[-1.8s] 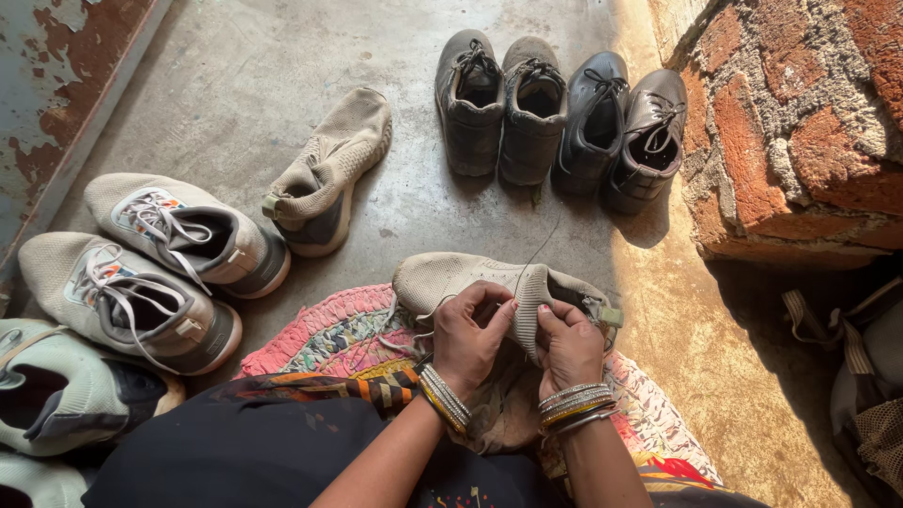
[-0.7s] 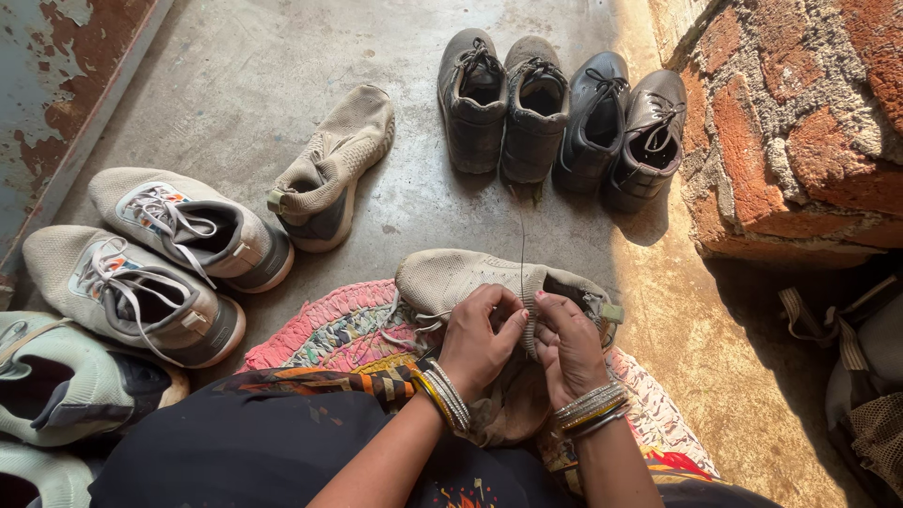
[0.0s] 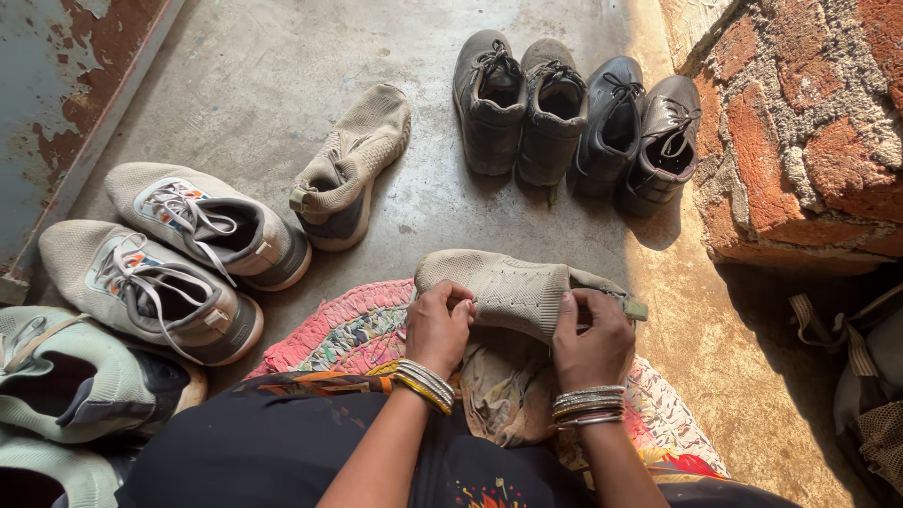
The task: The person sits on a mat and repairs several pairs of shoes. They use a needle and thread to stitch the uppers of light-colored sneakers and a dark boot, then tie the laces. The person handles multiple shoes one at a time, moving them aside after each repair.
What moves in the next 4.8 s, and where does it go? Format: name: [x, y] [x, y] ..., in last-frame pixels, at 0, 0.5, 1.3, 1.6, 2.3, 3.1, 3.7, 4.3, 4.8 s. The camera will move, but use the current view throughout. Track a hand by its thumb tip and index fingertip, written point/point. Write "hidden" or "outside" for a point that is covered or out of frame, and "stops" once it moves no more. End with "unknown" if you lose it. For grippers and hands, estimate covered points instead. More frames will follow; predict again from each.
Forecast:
left hand: [464, 300]/[466, 297] [474, 298]/[479, 299] [472, 307]/[465, 304] [478, 306]/[469, 307] [465, 301]/[458, 303] [384, 319]/[383, 319] [448, 312]/[438, 313] [470, 321]/[468, 311] [469, 313]/[470, 308]
right hand: [569, 296]/[572, 299] [482, 307]/[484, 300] [501, 304]/[512, 309] [497, 306]/[510, 311] [495, 312]/[512, 321] [491, 313]/[510, 317] [488, 315]/[510, 315] [489, 312]/[500, 311] [491, 311]/[501, 307]

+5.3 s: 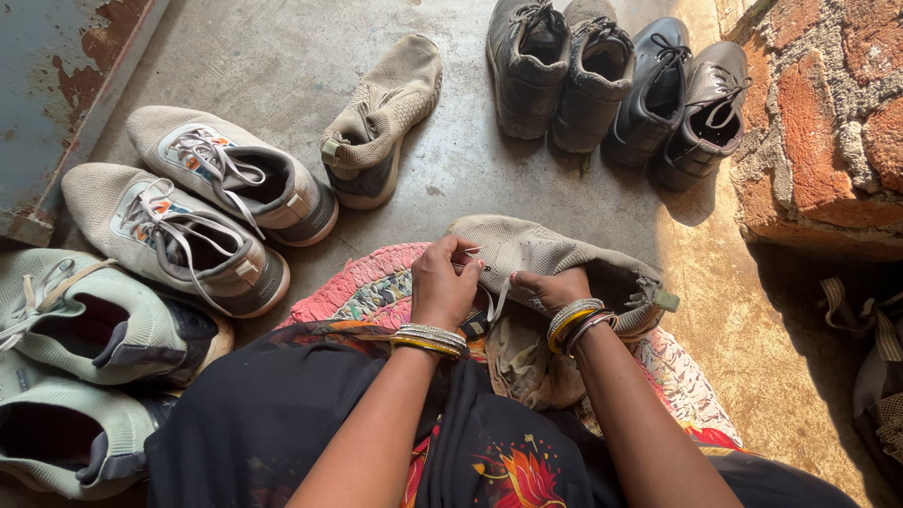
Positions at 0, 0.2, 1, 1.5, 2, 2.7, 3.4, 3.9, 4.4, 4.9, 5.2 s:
left hand: [478, 261]/[475, 253] [479, 260]/[485, 252] [498, 269]/[492, 266] [504, 273]/[496, 271] [501, 273]/[490, 273] [507, 279]/[501, 278] [509, 279]/[499, 280] [508, 276]/[499, 277] [509, 279]/[501, 280] [510, 282]/[512, 280] [510, 279]/[503, 279]
right hand: [513, 276]/[530, 270] [513, 276]/[529, 277] [513, 275]/[527, 279] [511, 281]/[526, 281] [515, 276]/[526, 271] [524, 275]/[536, 268] [515, 291]/[541, 305] [523, 280]/[533, 295] [523, 280]/[532, 297] [526, 288]/[543, 309] [521, 284]/[547, 310]

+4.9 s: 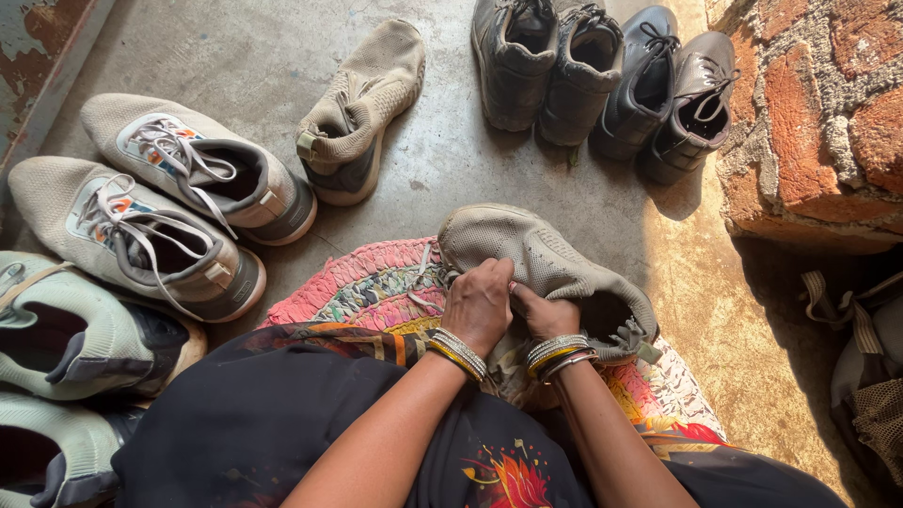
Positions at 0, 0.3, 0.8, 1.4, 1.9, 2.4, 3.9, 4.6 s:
beige knit sneaker: [547, 272] [551, 268] [549, 268] [550, 268] [550, 268] [553, 271] [547, 271] [467, 210]
left hand: [499, 281]/[501, 278] [499, 278]/[492, 277] [495, 273]/[486, 274] [493, 274]/[483, 277] [508, 285]/[501, 283] [504, 285]/[494, 285] [495, 272]/[490, 271] [493, 220]/[501, 192]
right hand: [515, 285]/[532, 306] [510, 282]/[535, 307] [510, 280]/[534, 299] [511, 278]/[531, 295] [516, 276]/[529, 296] [512, 278]/[540, 296] [509, 278]/[525, 296] [504, 219]/[499, 219]

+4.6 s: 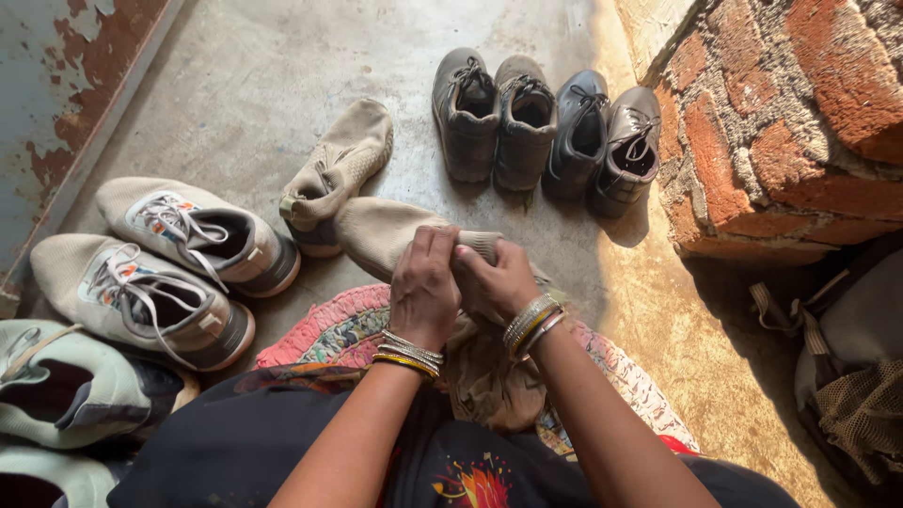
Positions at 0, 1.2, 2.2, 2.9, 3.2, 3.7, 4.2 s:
pair of black leather shoes: [604, 144] [620, 233] [635, 313] [617, 304] [667, 247] [645, 243] [528, 233]
dirty beige rag: [494, 381] [494, 381] [494, 381] [565, 416] [522, 360] [609, 241] [500, 208]
left hand: [445, 254]/[449, 228] [537, 300]/[523, 297] [603, 315]/[595, 310] [605, 351]/[622, 339] [543, 319]/[501, 265] [698, 221]/[679, 199] [467, 159]/[463, 142]
right hand: [462, 252]/[460, 252] [677, 299]/[660, 268] [649, 322]/[654, 324] [629, 284]/[633, 289] [666, 244]/[675, 254] [622, 241]/[630, 259] [561, 197]/[570, 225]

